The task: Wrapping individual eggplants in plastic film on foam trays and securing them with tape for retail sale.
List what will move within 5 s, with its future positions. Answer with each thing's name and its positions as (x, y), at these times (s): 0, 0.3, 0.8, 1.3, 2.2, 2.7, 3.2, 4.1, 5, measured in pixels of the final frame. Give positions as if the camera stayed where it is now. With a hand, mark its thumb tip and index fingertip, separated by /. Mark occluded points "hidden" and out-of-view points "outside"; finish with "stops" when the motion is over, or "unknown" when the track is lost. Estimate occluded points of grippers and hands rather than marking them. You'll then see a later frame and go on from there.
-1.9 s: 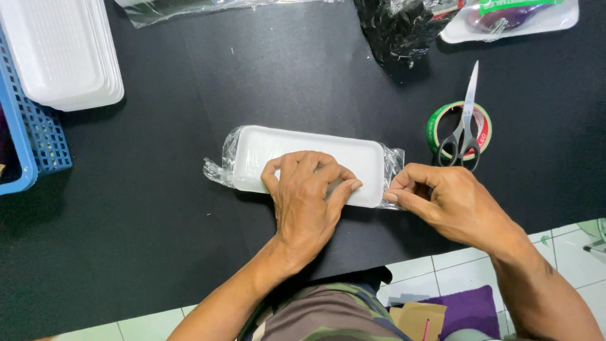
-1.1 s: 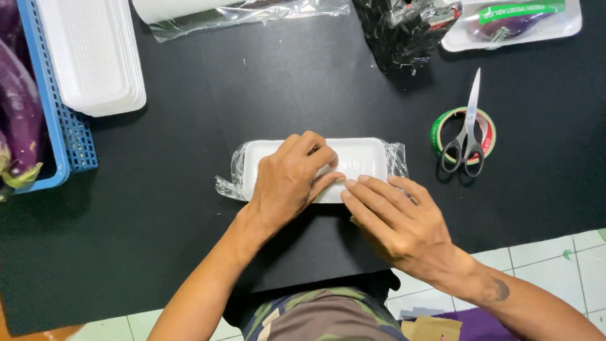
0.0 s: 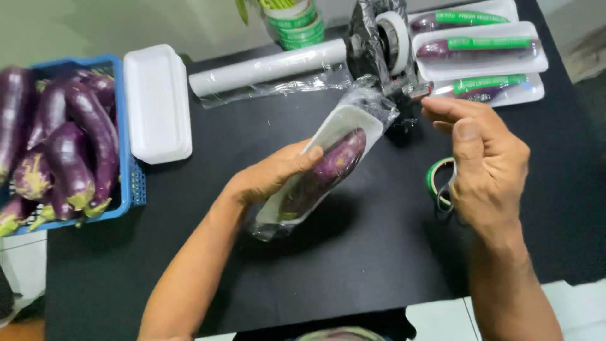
film-wrapped foam tray with eggplant: (320, 170) (307, 187) (297, 179) (297, 178) (298, 182) (298, 184) (297, 182) (295, 189) (296, 180)
left hand: (317, 150)/(343, 138) (273, 156)/(338, 163) (265, 155)/(334, 162) (268, 153)/(335, 164) (267, 154)/(336, 171) (267, 154)/(334, 164) (261, 159)/(337, 169) (264, 171)/(331, 175) (270, 161)/(330, 161)
right hand: (463, 119)/(432, 105) (333, 75)/(318, 77) (324, 100)/(334, 111) (315, 118)/(325, 126) (327, 116)/(336, 125) (312, 141)/(323, 111) (295, 116)/(299, 118) (316, 88)/(311, 115) (311, 141)/(323, 127)

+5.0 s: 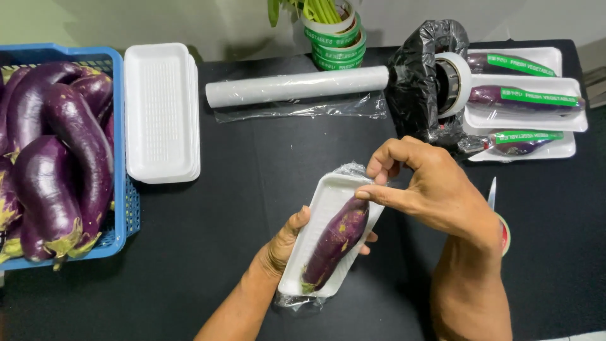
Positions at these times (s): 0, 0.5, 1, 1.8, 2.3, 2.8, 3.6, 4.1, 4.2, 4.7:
left hand: (306, 212)/(366, 209) (303, 210)/(368, 213) (308, 212)/(369, 222) (303, 209)/(367, 217) (302, 206)/(369, 220) (300, 205)/(364, 215) (303, 202)/(368, 211) (301, 205)/(366, 216) (302, 207)/(370, 223) (306, 210)/(371, 222)
right hand: (358, 197)/(373, 181) (356, 182)/(362, 189) (367, 173)/(364, 188) (365, 186)/(370, 191) (357, 195)/(364, 182) (349, 176)/(351, 177) (358, 193)/(346, 174) (356, 173)/(360, 180) (353, 171)/(360, 182) (347, 175)/(359, 178)

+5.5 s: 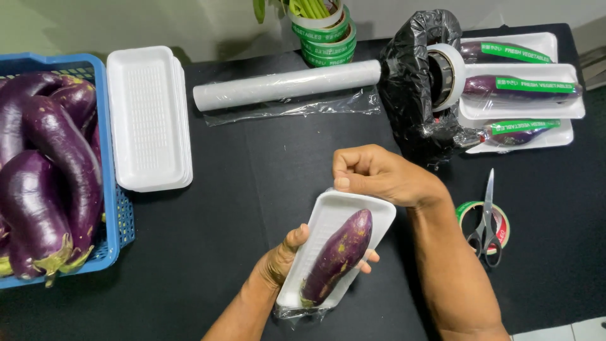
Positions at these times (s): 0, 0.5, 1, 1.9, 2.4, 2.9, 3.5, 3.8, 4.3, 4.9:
film-wrapped foam tray with eggplant: (336, 250) (317, 241) (319, 245) (303, 229) (283, 210) (237, 194) (311, 209) (343, 258) (320, 221) (331, 227)
left hand: (302, 230)/(370, 239) (284, 211)/(347, 199) (288, 213)/(336, 211) (263, 196)/(319, 189) (230, 186)/(297, 164) (166, 199)/(222, 147) (237, 186)/(292, 169) (285, 211)/(341, 233) (281, 201)/(342, 194) (291, 210)/(349, 206)
right hand: (334, 183)/(349, 188) (306, 177)/(268, 192) (313, 174)/(320, 189) (342, 139)/(295, 144) (337, 126)/(295, 140) (289, 193)/(280, 191) (357, 157)/(340, 162) (352, 191)/(334, 187) (380, 154)/(370, 136) (365, 141)/(353, 151)

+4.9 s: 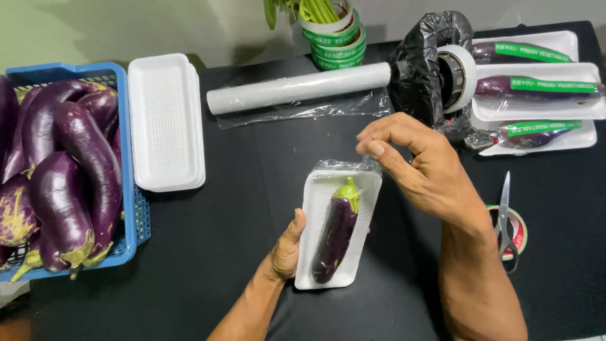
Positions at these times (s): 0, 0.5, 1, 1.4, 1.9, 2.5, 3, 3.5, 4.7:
film-wrapped foam tray with eggplant: (337, 228) (336, 227) (340, 237) (351, 245) (350, 244) (348, 247) (340, 244) (331, 237) (340, 256)
left hand: (299, 211)/(357, 208) (298, 209)/(355, 207) (309, 216)/(359, 217) (320, 226)/(359, 237) (317, 222)/(359, 235) (315, 218)/(361, 231) (306, 210)/(364, 229) (296, 204)/(357, 219) (310, 229)/(352, 235)
right hand: (370, 143)/(359, 153) (372, 178)/(378, 173) (355, 178)/(352, 166) (358, 157)/(363, 167) (370, 182)/(375, 178) (385, 189)/(390, 199) (381, 178)/(391, 175) (407, 139)/(388, 137) (331, 175)/(349, 193)

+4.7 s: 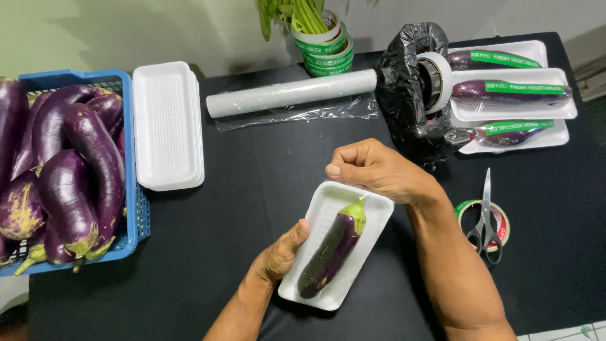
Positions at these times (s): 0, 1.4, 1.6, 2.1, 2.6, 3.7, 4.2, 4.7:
film-wrapped foam tray with eggplant: (335, 245) (319, 234) (317, 240) (318, 232) (320, 233) (315, 233) (305, 225) (299, 223)
left hand: (306, 220)/(346, 228) (290, 201)/(340, 210) (290, 200)/(341, 213) (288, 202)/(339, 208) (291, 205)/(336, 211) (290, 190)/(325, 216) (271, 193)/(316, 190) (267, 190)/(312, 186)
right hand: (325, 168)/(343, 186) (353, 164)/(349, 169) (351, 162)/(349, 168) (357, 150)/(356, 149) (351, 153)/(349, 155) (304, 175)/(291, 172) (344, 127)/(315, 118) (319, 147)/(284, 153)

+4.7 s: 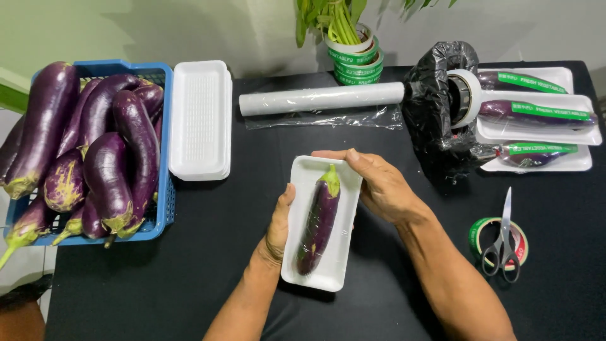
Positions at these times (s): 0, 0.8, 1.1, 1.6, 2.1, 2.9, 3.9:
film-wrapped foam tray with eggplant: (322, 223) (313, 212) (318, 215) (318, 216) (320, 216) (321, 217) (333, 228)
piece of clear tape: hidden hidden hidden hidden (493, 159) (481, 175) (395, 201)
left hand: (294, 188)/(337, 188) (281, 170)/(330, 175) (291, 178)/(332, 179) (292, 178)/(331, 180) (294, 178)/(333, 180) (296, 180)/(333, 180) (308, 188)/(348, 192)
right hand: (348, 151)/(313, 155) (369, 154)/(361, 142) (507, 131)/(483, 141) (500, 133)/(488, 145) (503, 149)/(495, 150) (475, 176)/(475, 181) (405, 216)/(408, 174)

